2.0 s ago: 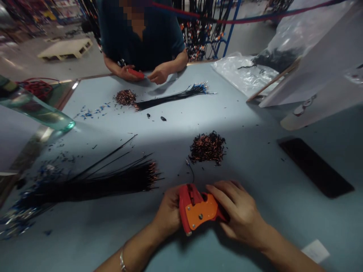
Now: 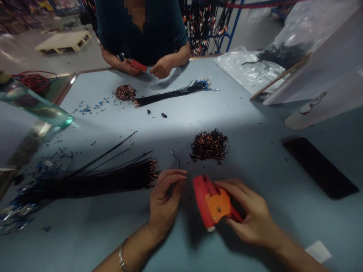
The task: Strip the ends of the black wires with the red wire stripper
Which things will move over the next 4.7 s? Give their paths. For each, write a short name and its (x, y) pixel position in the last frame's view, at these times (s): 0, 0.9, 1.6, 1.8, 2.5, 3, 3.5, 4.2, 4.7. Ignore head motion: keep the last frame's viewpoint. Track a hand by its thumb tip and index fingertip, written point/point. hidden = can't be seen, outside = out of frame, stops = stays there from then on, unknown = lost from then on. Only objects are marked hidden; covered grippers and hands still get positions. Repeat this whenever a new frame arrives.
red and orange wire stripper: (220, 206) (225, 201) (263, 183) (262, 193) (218, 195) (235, 198) (227, 202) (224, 202) (223, 204)
single black wire: (179, 166) (176, 169) (174, 169) (169, 171) (160, 172) (174, 171) (178, 171) (178, 174) (177, 175)
left hand: (184, 181)/(187, 181) (182, 180)/(184, 181) (182, 182)/(186, 182) (177, 185)/(183, 184) (171, 180)/(177, 178) (185, 182)/(188, 181) (187, 184)/(191, 185) (186, 186)/(193, 186) (189, 188)/(194, 190)
right hand: (224, 206)/(216, 186) (241, 237)/(209, 211) (265, 219)/(236, 186) (248, 225)/(232, 190) (236, 202)/(225, 180) (232, 223)/(220, 205) (241, 238)/(212, 212) (237, 239)/(209, 212) (238, 246)/(211, 219)

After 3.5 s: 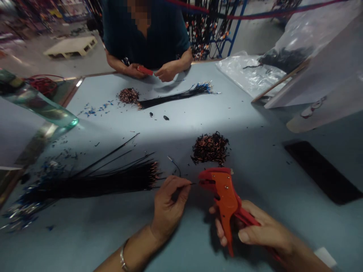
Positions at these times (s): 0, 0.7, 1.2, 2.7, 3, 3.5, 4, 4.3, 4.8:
red and orange wire stripper: (228, 204) (225, 204) (225, 207) (226, 209) (226, 210) (225, 210) (226, 208) (227, 208) (235, 197)
left hand: (188, 186)/(192, 186) (188, 187)/(194, 188) (190, 190)/(195, 192) (190, 190)/(195, 190) (190, 190)/(194, 191) (188, 191)/(195, 194) (189, 190)/(195, 193) (189, 190)/(195, 191) (186, 185)/(191, 189)
right hand: (242, 241)/(213, 214) (238, 242)/(210, 214) (239, 249)/(212, 221) (229, 239)/(219, 229) (226, 239)/(221, 232) (224, 237)/(223, 233) (224, 233)/(225, 234) (233, 241)/(220, 230) (244, 227)/(224, 215)

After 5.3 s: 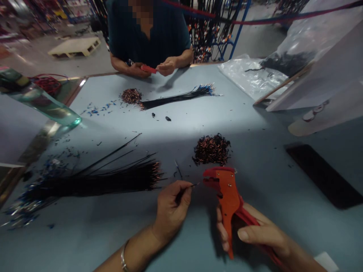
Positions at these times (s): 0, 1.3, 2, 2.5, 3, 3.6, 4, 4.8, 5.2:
red and orange wire stripper: (231, 203) (211, 216) (211, 213) (211, 212) (211, 212) (212, 215) (213, 214) (214, 211) (205, 237)
single black wire: (181, 177) (197, 178) (197, 179) (197, 179) (196, 179) (196, 180) (196, 180) (196, 179) (177, 173)
left hand: (190, 188)/(194, 191) (203, 205)/(201, 203) (210, 211)/(205, 211) (211, 210)/(206, 213) (211, 209)/(205, 212) (212, 216)/(207, 213) (214, 217)/(204, 213) (210, 210)/(211, 206) (182, 181)/(186, 183)
right hand: (240, 237)/(219, 219) (222, 213)/(213, 193) (222, 211)/(213, 191) (224, 214)/(213, 192) (223, 213)/(212, 192) (228, 212)/(215, 200) (228, 211)/(216, 202) (228, 212)/(218, 205) (222, 219)/(208, 208)

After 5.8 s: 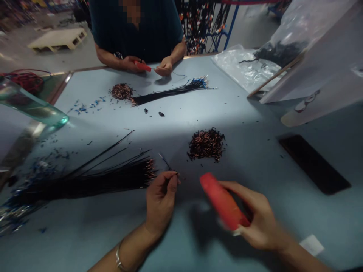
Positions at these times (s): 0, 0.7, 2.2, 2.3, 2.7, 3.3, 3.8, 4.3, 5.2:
red and orange wire stripper: (228, 207) (233, 175) (217, 212) (215, 216) (207, 232) (199, 227) stops
single black wire: (170, 169) (173, 170) (158, 173) (157, 173) (156, 169) stops
left hand: (176, 176)/(179, 178) (183, 179)/(187, 185) (158, 176)/(165, 177) (157, 175)/(165, 175) (156, 173)/(162, 172) stops
right hand: (223, 214)/(216, 188) (243, 200)/(217, 182) (239, 259)/(213, 239) unknown

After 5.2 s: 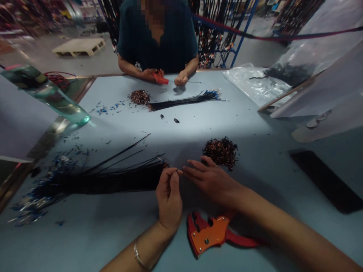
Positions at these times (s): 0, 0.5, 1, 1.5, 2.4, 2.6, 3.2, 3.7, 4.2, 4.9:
red and orange wire stripper: (216, 233) (216, 233) (216, 233) (216, 233) (216, 233) (216, 233) (216, 233) (216, 233) (215, 232) (239, 198)
single black wire: (171, 170) (172, 167) (172, 166) (171, 167) (170, 168) (171, 167) (174, 168) (188, 167) (194, 176) (194, 191)
left hand: (175, 172)/(180, 174) (175, 172)/(179, 172) (175, 171)/(180, 172) (176, 172)/(181, 173) (176, 173)/(181, 173) (175, 173)/(180, 173) (176, 174)/(180, 173) (191, 178)/(195, 178) (191, 184)/(196, 180) (202, 211)/(224, 211)
right hand: (196, 180)/(183, 175) (235, 189)/(220, 186) (229, 176)/(215, 170) (218, 174)/(206, 169) (205, 171)/(193, 166) (225, 173)/(208, 166) (230, 174)/(218, 169) (226, 209)/(213, 192) (236, 237)/(218, 213) (258, 215)/(242, 188)

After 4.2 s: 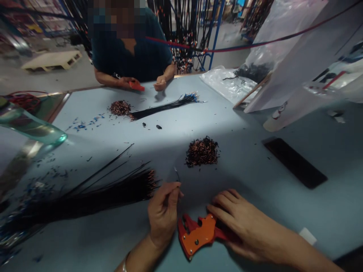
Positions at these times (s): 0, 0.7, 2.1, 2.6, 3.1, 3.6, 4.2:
red and orange wire stripper: (206, 233) (224, 194) (233, 178) (212, 198) (216, 201) stops
single black wire: (178, 181) (178, 196) (174, 187) (171, 188) (175, 190) stops
left hand: (176, 190)/(180, 185) (187, 215)/(204, 210) (180, 187)/(183, 185) (179, 185)/(182, 185) (184, 186)/(186, 191) (182, 187)/(186, 191) (185, 189)/(188, 194)
right hand: (226, 233)/(207, 213) (242, 207)/(225, 184) (246, 208)/(221, 183) (228, 224)/(203, 213) (231, 229)/(203, 208) (231, 230)/(204, 209) (229, 230)/(204, 212)

